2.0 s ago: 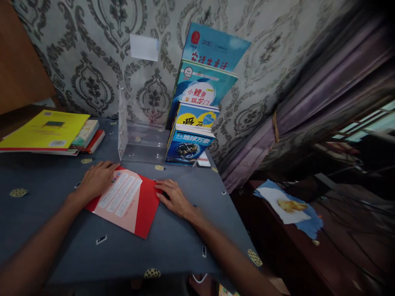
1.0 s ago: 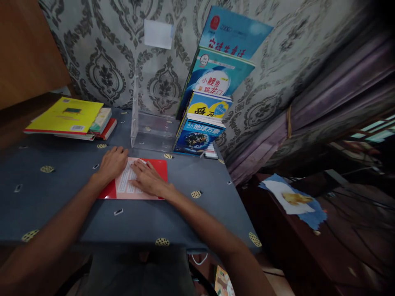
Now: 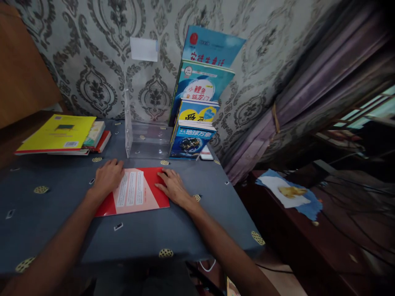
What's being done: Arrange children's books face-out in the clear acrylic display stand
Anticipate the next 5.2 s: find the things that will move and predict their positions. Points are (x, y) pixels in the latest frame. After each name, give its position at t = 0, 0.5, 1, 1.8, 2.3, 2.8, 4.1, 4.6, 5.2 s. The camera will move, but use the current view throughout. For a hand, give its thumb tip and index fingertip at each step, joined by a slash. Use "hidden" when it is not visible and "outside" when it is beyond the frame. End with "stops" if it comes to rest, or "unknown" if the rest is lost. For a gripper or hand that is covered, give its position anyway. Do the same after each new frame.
red children's picture book: (133, 190) (139, 193) (182, 195) (197, 206) (197, 210) (196, 204) (196, 199) stops
left hand: (122, 168)/(121, 169) (128, 170)/(123, 171) (167, 175)/(162, 174) (179, 197)/(182, 194) (182, 195)/(181, 191) (181, 189)/(179, 184) (177, 186)/(178, 182) (178, 186)/(178, 182) (180, 199)/(177, 186)
right hand: (156, 184)/(156, 174) (163, 184)/(162, 175) (202, 184)/(196, 175) (192, 179)/(182, 175) (193, 185)/(184, 178) (202, 203)/(197, 192) (179, 181)/(176, 171) (197, 180)/(198, 170) (192, 176)/(189, 167)

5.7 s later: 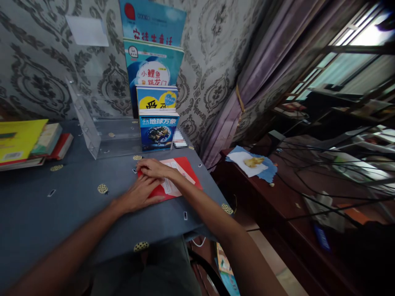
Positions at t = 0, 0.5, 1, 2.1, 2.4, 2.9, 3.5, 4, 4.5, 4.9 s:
red children's picture book: (169, 178) (169, 179) (168, 179) (159, 174) (158, 174) (159, 175) (160, 175) (159, 175) stops
left hand: (163, 197)/(166, 181) (163, 198)/(165, 182) (162, 198)/(164, 182) (165, 175)/(164, 165) (165, 175)/(164, 165) (164, 175)/(165, 166) (162, 173)/(165, 166) (169, 189)/(164, 180) (163, 189)/(166, 183) (154, 187)/(162, 187)
right hand: (143, 170)/(137, 174) (144, 171)/(140, 167) (183, 167)/(178, 160) (176, 164)/(173, 157) (182, 172)/(177, 165) (183, 192)/(178, 182) (170, 201)/(163, 189) (184, 196)/(178, 186) (183, 193)/(178, 184) (186, 184)/(183, 177)

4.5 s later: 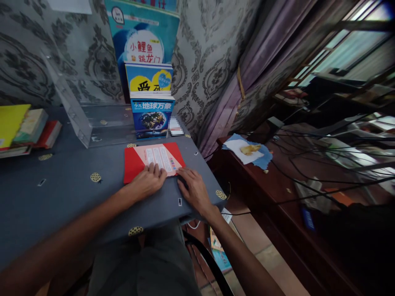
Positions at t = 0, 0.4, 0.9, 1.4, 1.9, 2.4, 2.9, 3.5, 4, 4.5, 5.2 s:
red children's picture book: (154, 162) (153, 161) (156, 156) (147, 147) (154, 166) (160, 171) (161, 171) (159, 171) (163, 171) (167, 170) (166, 170)
left hand: (158, 177)/(162, 171) (149, 175)/(158, 175) (146, 154)/(142, 162) (127, 136)/(128, 145) (136, 158)/(133, 162) (135, 161)/(132, 166) (137, 159)/(139, 157) (137, 159)/(138, 157) (141, 162)/(140, 154) (146, 162)/(144, 152) (146, 161)/(145, 151)
right hand: (178, 181)/(174, 172) (181, 172)/(178, 165) (179, 155)/(179, 149) (167, 154)/(163, 151) (171, 157)/(170, 157) (173, 161)/(171, 157) (169, 156)/(163, 150) (139, 156)/(133, 148) (165, 150)/(163, 142) (170, 149)/(167, 142) (162, 150)/(156, 142)

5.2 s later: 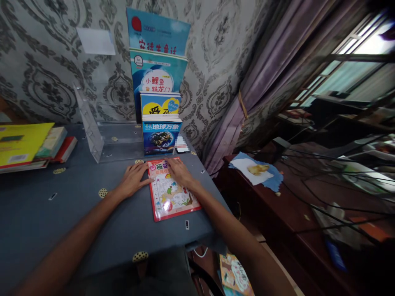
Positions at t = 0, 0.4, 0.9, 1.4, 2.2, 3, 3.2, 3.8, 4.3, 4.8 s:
left hand: (152, 178)/(151, 167) (159, 171)/(158, 168) (166, 170)/(167, 165) (156, 167)/(161, 165) (149, 168)/(155, 168) (149, 168)/(155, 168) (150, 168)/(155, 168) (149, 169)/(154, 167) (149, 169)/(152, 165) (158, 168)/(157, 165)
right hand: (168, 167)/(162, 159) (184, 163)/(176, 157) (195, 180)/(184, 177) (203, 200)/(190, 197) (180, 189)/(167, 183) (164, 201)/(147, 197) (164, 219)/(147, 212) (199, 197)/(190, 187) (182, 176)/(176, 169) (182, 176)/(178, 167)

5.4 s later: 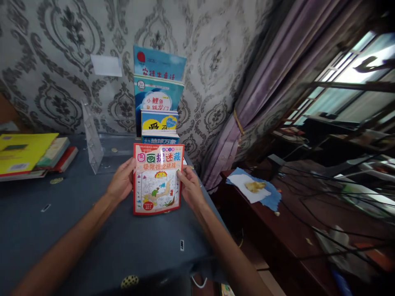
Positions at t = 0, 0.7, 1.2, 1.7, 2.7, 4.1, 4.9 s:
red children's picture book: (158, 180) (150, 183) (148, 183) (148, 182) (148, 179) (125, 174) (116, 175)
left hand: (139, 158)/(144, 157) (146, 189)/(148, 179) (146, 191)/(147, 179) (144, 190)/(147, 179) (137, 177)/(138, 178) (104, 179)/(111, 171) (94, 182)/(102, 174)
right hand: (177, 171)/(177, 169) (166, 178)/(164, 177) (165, 181)/(163, 177) (165, 181)/(163, 176) (169, 178)/(164, 178) (144, 171)/(142, 166) (134, 173)/(133, 167)

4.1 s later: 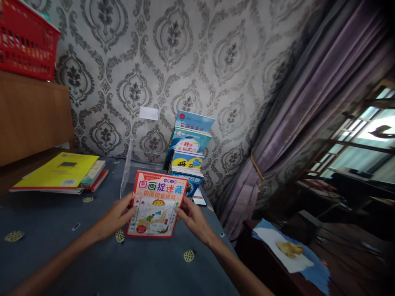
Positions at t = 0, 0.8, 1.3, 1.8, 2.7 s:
red children's picture book: (156, 206) (147, 206) (150, 160) (150, 109) (151, 122)
left hand: (139, 208)/(143, 201) (130, 210)/(134, 202) unknown
right hand: (174, 207)/(170, 201) (164, 207)/(161, 200) (167, 167)/(165, 160) (168, 116)/(166, 112) (166, 114)/(164, 99)

